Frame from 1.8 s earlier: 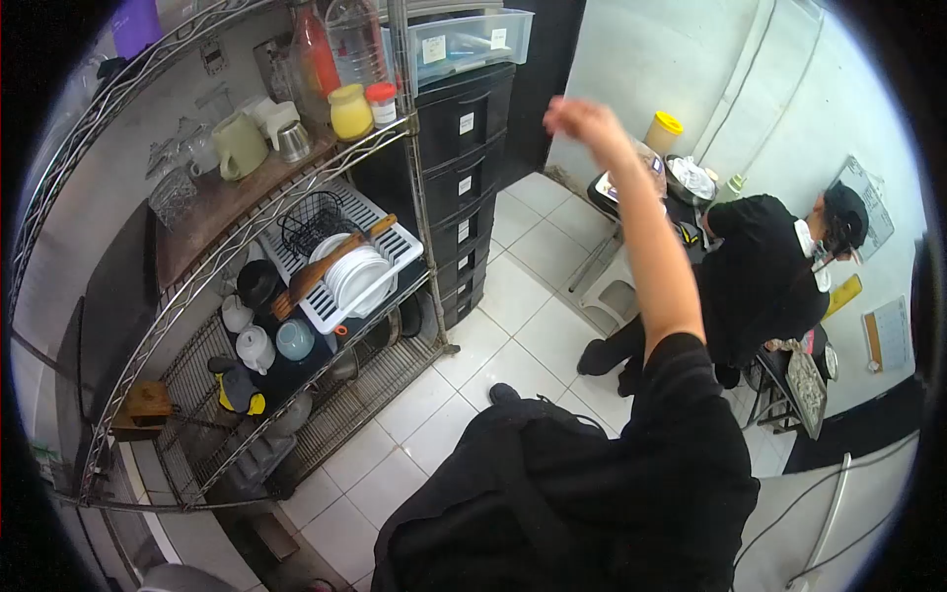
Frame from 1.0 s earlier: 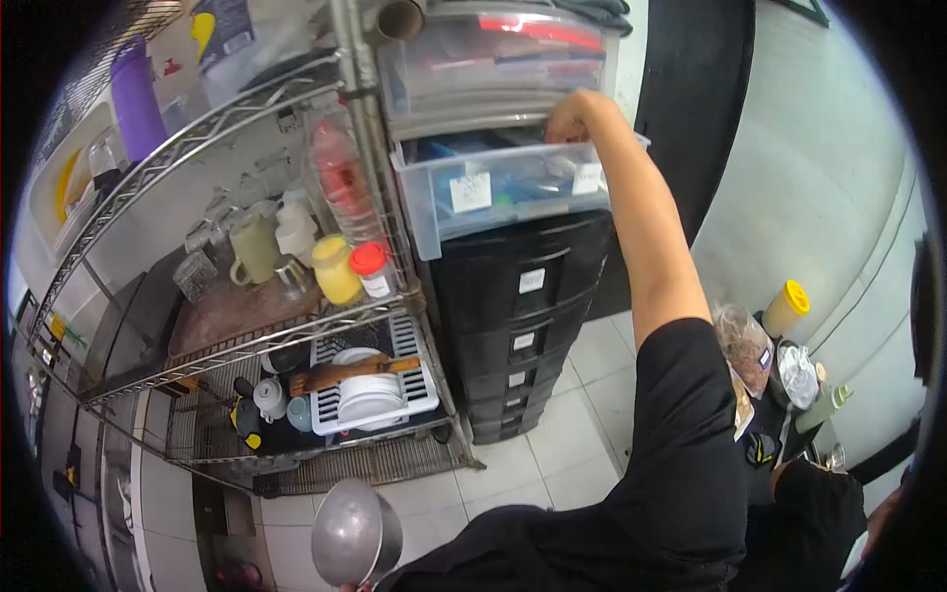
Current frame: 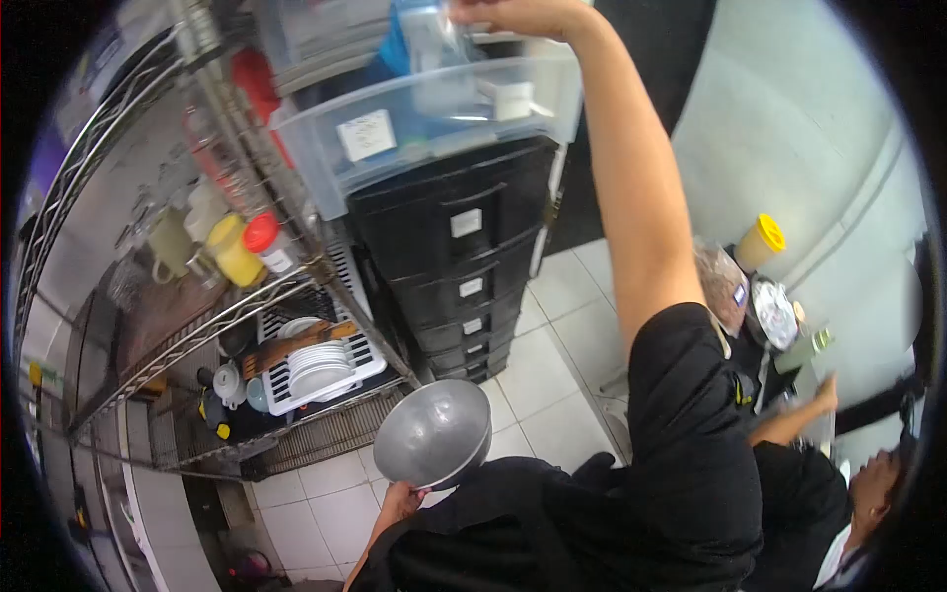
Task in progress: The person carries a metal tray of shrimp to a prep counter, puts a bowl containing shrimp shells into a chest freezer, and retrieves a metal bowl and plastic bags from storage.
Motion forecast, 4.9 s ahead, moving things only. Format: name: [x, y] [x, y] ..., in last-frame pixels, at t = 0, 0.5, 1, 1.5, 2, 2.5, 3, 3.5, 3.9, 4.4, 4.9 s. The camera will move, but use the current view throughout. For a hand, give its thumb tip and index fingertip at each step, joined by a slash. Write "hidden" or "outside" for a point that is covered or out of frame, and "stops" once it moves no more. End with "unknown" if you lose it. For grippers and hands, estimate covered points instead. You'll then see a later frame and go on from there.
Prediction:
large metal mixing bowl: [432, 435] [500, 423] [576, 486] outside outside outside hidden hidden hidden hidden hidden
blue pack of plastic bags: [422, 44] [680, 134] outside outside outside outside outside hidden hidden hidden hidden
left hand: [413, 486]/[416, 480] [445, 455]/[449, 455] [531, 476]/[546, 459] [627, 577]/[632, 572] outside [753, 582]/[766, 570] [772, 577]/[781, 551] [809, 527]/[806, 511] [817, 545]/[820, 531] outside outside
right hand: [459, 28]/[449, 11] [711, 114]/[695, 105] [616, 563]/[591, 566] outside outside outside outside unknown

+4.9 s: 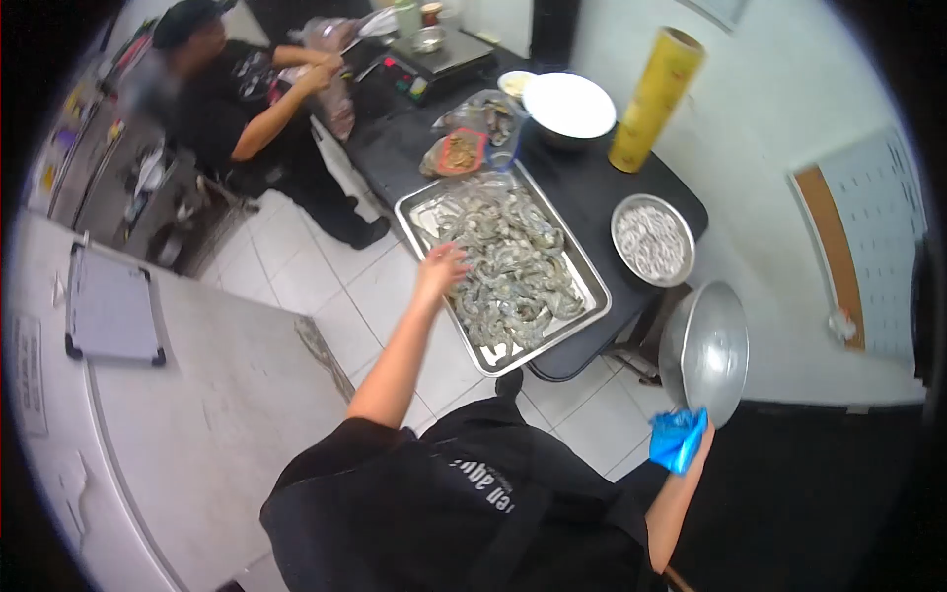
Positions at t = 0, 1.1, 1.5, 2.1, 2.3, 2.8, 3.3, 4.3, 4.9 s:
large metal mixing bowl: [706, 354] [734, 294] [713, 278] [662, 243] [661, 237] [621, 237] [547, 236] [368, 172] [362, 146]
blue pack of plastic bags: [676, 440] [740, 395] [736, 364] [696, 325] [700, 321] [682, 305] [633, 304] [559, 287] [551, 337]
metal tray of shrimp: [503, 268] [503, 268] [503, 268] [492, 271] [502, 271] [521, 293] [594, 300] [542, 237] [542, 237]
small metal bowl of squid rings: [653, 240] [664, 196] [678, 185] stops
left hand: [458, 252]/[454, 244] [664, 216]/[659, 210] [654, 203]/[641, 192] [482, 357]/[464, 349] [500, 365]/[482, 356] [556, 364]/[536, 360] [524, 324]/[517, 320] [375, 226]/[376, 221] [380, 188]/[379, 185]
right hand: [706, 405]/[688, 415] [746, 359]/[740, 366] [734, 331]/[729, 338] [693, 286]/[689, 298] [697, 280]/[695, 294] [673, 263]/[676, 276] [619, 257]/[615, 269] [560, 226]/[540, 247] [561, 288]/[549, 295]

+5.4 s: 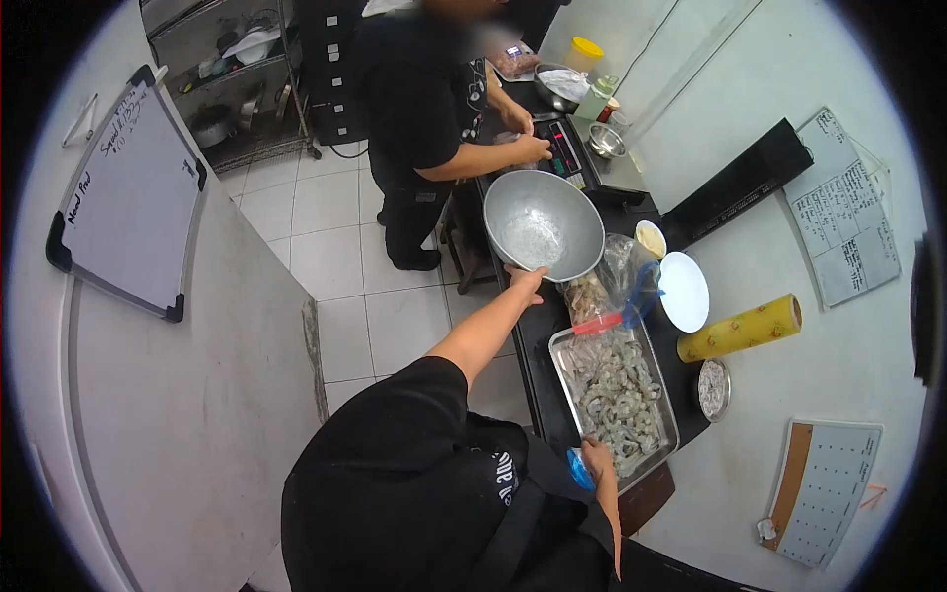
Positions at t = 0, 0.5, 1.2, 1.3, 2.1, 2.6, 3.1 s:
blue pack of plastic bags: [580, 468] [589, 472] [596, 464] [594, 456] [613, 390] [613, 383] [618, 398]
left hand: [546, 271]/[504, 266] [549, 265]/[518, 262] [543, 274]/[510, 276] [543, 271]/[514, 274] [625, 378]/[615, 368] [608, 374]/[612, 342] [619, 375]/[603, 349]
right hand: [586, 444]/[585, 439] [597, 445]/[597, 436] [599, 427]/[595, 432] [604, 413]/[594, 422] [652, 374]/[637, 368] [636, 385]/[650, 372] [647, 404]/[654, 392]

